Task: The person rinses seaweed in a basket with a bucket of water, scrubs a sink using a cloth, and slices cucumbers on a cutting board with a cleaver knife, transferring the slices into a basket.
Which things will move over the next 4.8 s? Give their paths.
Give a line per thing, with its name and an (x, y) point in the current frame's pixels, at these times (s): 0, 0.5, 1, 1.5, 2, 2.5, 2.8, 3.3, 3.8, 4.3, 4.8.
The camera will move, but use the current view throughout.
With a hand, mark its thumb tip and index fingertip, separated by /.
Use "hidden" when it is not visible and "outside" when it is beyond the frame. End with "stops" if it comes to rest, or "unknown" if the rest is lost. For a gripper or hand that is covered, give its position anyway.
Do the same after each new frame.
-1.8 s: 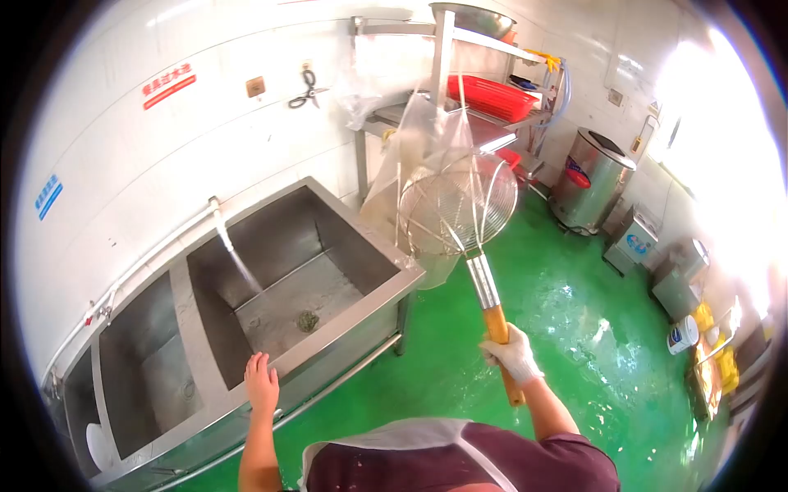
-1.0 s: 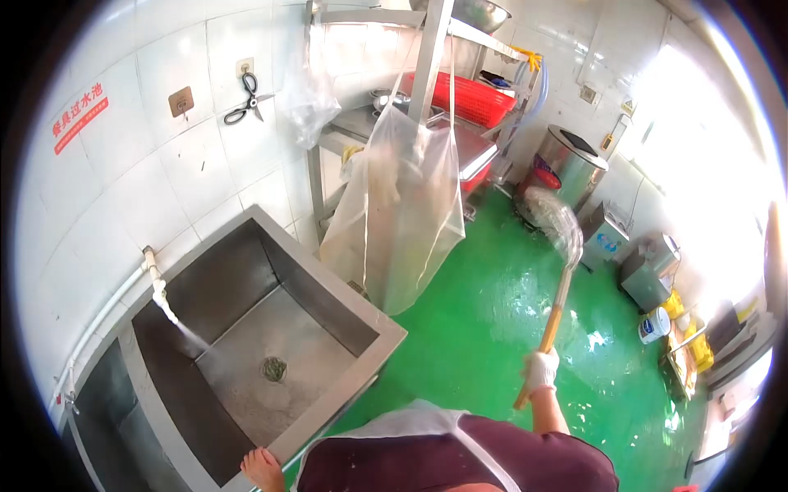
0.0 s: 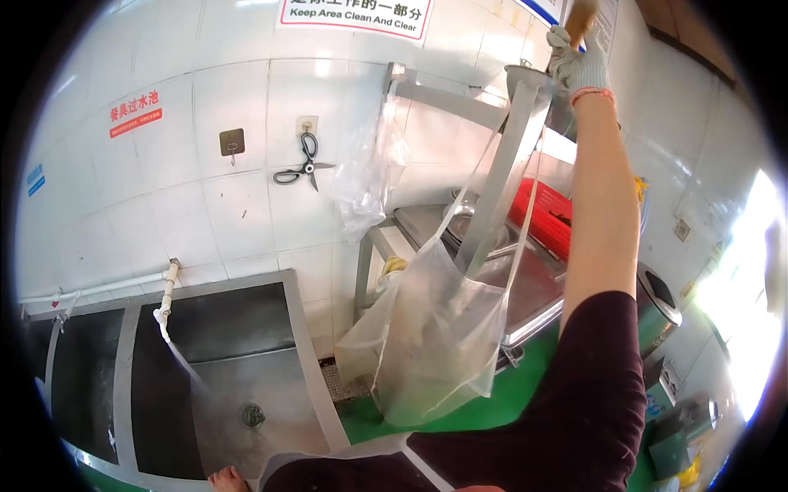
left hand: (230, 468)/(229, 472) (235, 467)/(234, 467) outside outside unknown
right hand: (583, 32)/(565, 28) (512, 220)/(503, 198) outside (144, 491)/(119, 475) unknown

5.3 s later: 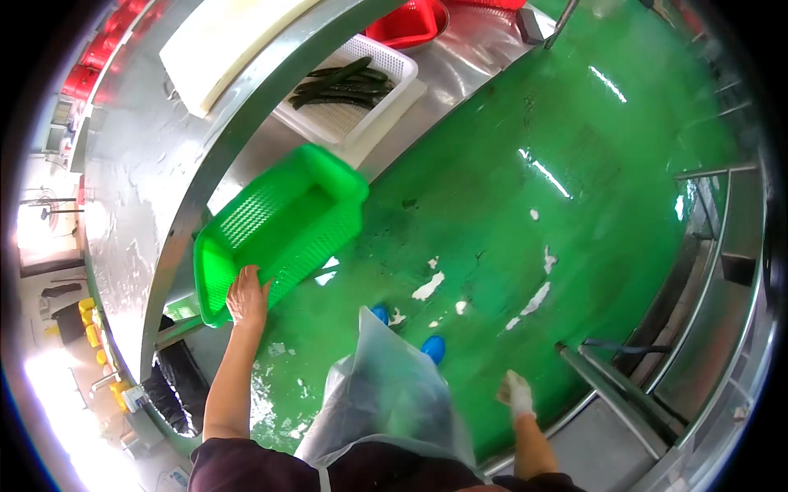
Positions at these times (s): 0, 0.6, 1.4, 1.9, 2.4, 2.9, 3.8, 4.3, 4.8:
green plastic basket: (281, 234) (293, 120) (293, 120) hidden hidden hidden hidden hidden hidden
white plastic basket: (345, 92) (345, 92) (390, 168) (524, 227) hidden hidden outside outside outside
bunch of cucumbers: (342, 92) (342, 92) (342, 92) (342, 92) (342, 92) (342, 92) (464, 13) outside hidden
left hand: (269, 283)/(257, 271) (348, 144)/(332, 115) (414, 225)/(414, 218) (533, 363)/(545, 347) (648, 68)/(674, 46) unknown
right hand: (508, 374)/(507, 376) (510, 375)/(506, 381) (445, 170)/(444, 176) (600, 291)/(602, 281) unknown

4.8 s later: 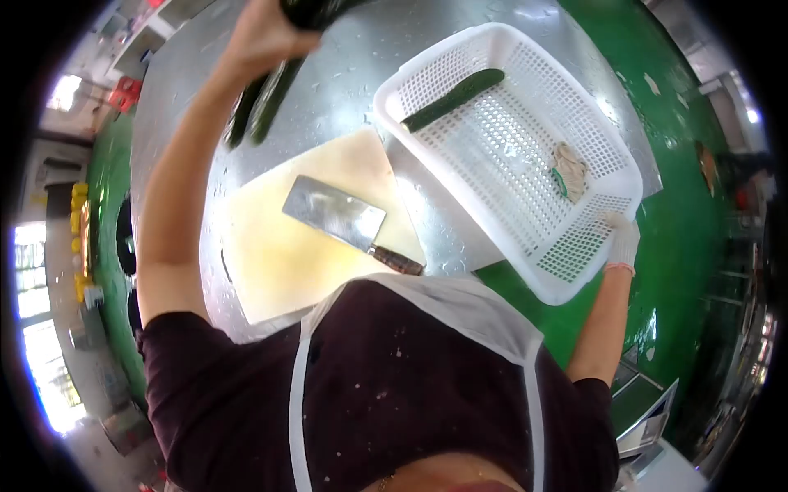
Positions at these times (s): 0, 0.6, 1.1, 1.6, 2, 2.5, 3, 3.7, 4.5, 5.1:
bunch of cucumbers: (281, 61) (289, 120) stops
single cucumber: (453, 100) (453, 100) (464, 57) (273, 176) (274, 213) (272, 202) (267, 210) (307, 177) (309, 183) (313, 176)
small crumpled beige cloth: (568, 171) (568, 171) (568, 171) (567, 172) (507, 11) (411, 36) stops
cleaver with wooden handle: (347, 219) (347, 219) (347, 219) (347, 219) (347, 219) (339, 215) (419, 181) (318, 224) (334, 238) (334, 229)
left hand: (307, 36)/outside (414, 59)/(413, 30) (458, 80)/(457, 55) (268, 232)/(245, 199) (277, 236)/(264, 207) (281, 214)/(266, 191) (263, 240)/(251, 217) (284, 231)/(280, 226) (297, 225)/(294, 218) (294, 216)/(288, 210)
right hand: (609, 213)/(610, 205) (611, 226)/(613, 219) (626, 206)/(645, 194) (560, 155)/(558, 157) (518, 18)/(529, 4) (385, 260)/(374, 236) (432, 265)/(439, 242) (343, 251)/(353, 249) (361, 256)/(373, 253) (360, 247)/(370, 247)

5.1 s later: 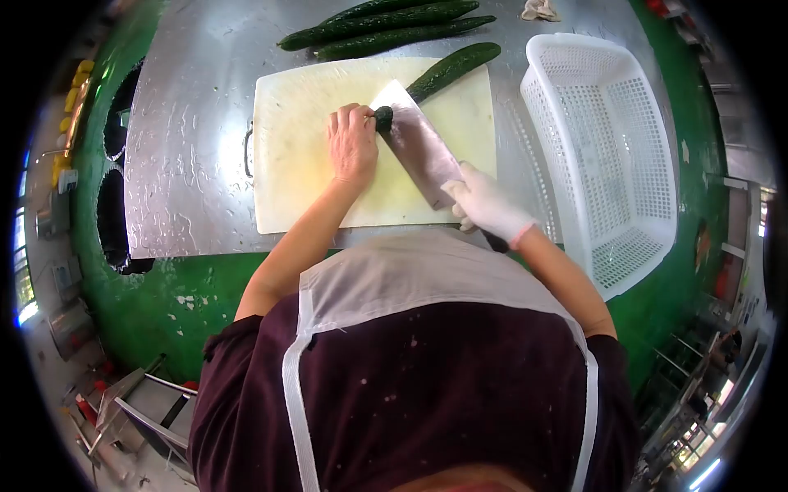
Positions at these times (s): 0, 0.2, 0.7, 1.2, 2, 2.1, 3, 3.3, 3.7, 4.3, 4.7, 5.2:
single cucumber: (427, 86) (426, 84) (434, 82) (447, 78) (459, 93) (477, 82) (477, 82) (452, 91) (442, 91) (391, 107) (410, 95) (411, 97)
cleaver with wooden handle: (424, 153) (426, 149) (430, 144) (438, 140) (437, 145) (453, 129) (456, 140) (441, 143) (440, 129) (440, 126) (428, 136) (468, 104)
left hand: (373, 121)/(369, 111) (379, 123)/(375, 112) (392, 120)/(390, 104) (401, 121)/(401, 104) (416, 130)/(415, 113) (387, 121)/(386, 108) (391, 123)/(393, 110) (397, 123)/(398, 107) (409, 111)/(406, 96) (361, 114)/(361, 103) (395, 110)/(389, 94) (383, 100)/(382, 87)
right hand: (455, 182)/(456, 186) (455, 184)/(462, 188) (457, 177)/(469, 180) (460, 181)/(467, 181) (464, 186)/(472, 182) (480, 177)/(482, 180) (477, 186)/(483, 196) (472, 186)/(477, 195) (465, 173)/(467, 179) (469, 177)/(473, 182) (452, 168)/(457, 172) (492, 144)/(489, 150)

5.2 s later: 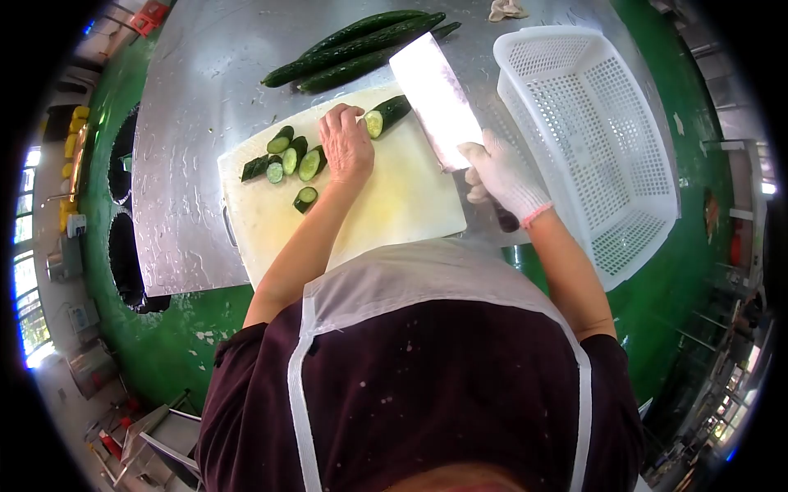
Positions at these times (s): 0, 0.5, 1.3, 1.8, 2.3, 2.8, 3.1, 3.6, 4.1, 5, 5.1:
cleaver with wooden handle: (442, 113) (424, 118) (449, 106) (426, 175) (418, 174) (417, 180) (419, 180) (419, 175) (419, 177) (420, 180) (422, 172)
cucumber chunk: hidden hidden (400, 162) (401, 178) (406, 175) (404, 174) (404, 173) (412, 170) (410, 170) (403, 149) (403, 149)
cucumber end piece: hidden hidden (389, 115) (389, 115) (389, 115) (389, 115) (389, 115) (389, 115) (389, 115) (327, 137) (376, 175)
cucumber chunk: hidden (354, 121) (341, 136) stops
left hand: (362, 122)/(358, 111) (364, 128)/(359, 117) (401, 175)/(398, 150) (406, 196)/(412, 183) (405, 194)/(412, 180) (403, 193)/(409, 181) (402, 190)/(406, 183) (402, 190)/(406, 182) (400, 190)/(404, 183) (343, 143)/(328, 126) (375, 180)/(368, 161)
right hand: (466, 148)/(467, 154) (455, 160)/(456, 167) (478, 160)/(491, 166) (480, 208)/(484, 206) (474, 200)/(482, 196) (471, 202)/(480, 198) (471, 203)/(479, 199) (469, 201)/(473, 199) (462, 200)/(475, 199) (467, 199)/(483, 197) (462, 196)/(477, 194)

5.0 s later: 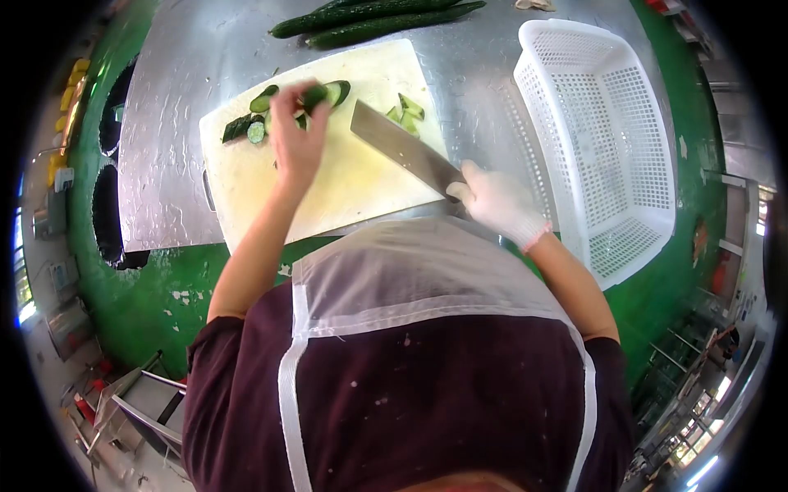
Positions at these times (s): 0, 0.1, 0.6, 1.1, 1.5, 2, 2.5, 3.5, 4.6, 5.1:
cleaver with wooden handle: (410, 154) (414, 145) (415, 138) (407, 151) (402, 151) (400, 150) (395, 152) (398, 170) (397, 155) (388, 145)
cucumber end piece: (313, 96) (362, 143) (368, 158) (379, 150) (382, 149) (379, 152) (378, 152) (380, 133) stops
cucumber chunk: (336, 92) (336, 92) (336, 92) (336, 92) (336, 92) (336, 92) (336, 92) (331, 93) (389, 163) (388, 165)
left hand: (330, 105)/(317, 85) (361, 148)/(356, 127) (369, 154)/(369, 145) (380, 164)/(387, 156) (380, 165)/(387, 156) (380, 167)/(384, 159) (377, 168)/(381, 161) (332, 108)/(330, 80) (378, 183)/(391, 164) (379, 180)/(389, 164)
right hand: (458, 181)/(477, 182) (453, 177)/(471, 177) (455, 175)/(471, 171) (464, 190)/(472, 186) (453, 186)/(463, 184) (456, 184)/(456, 181) (462, 186)/(458, 182) (450, 193)/(468, 188) (456, 192)/(462, 189) (448, 184)/(449, 181)

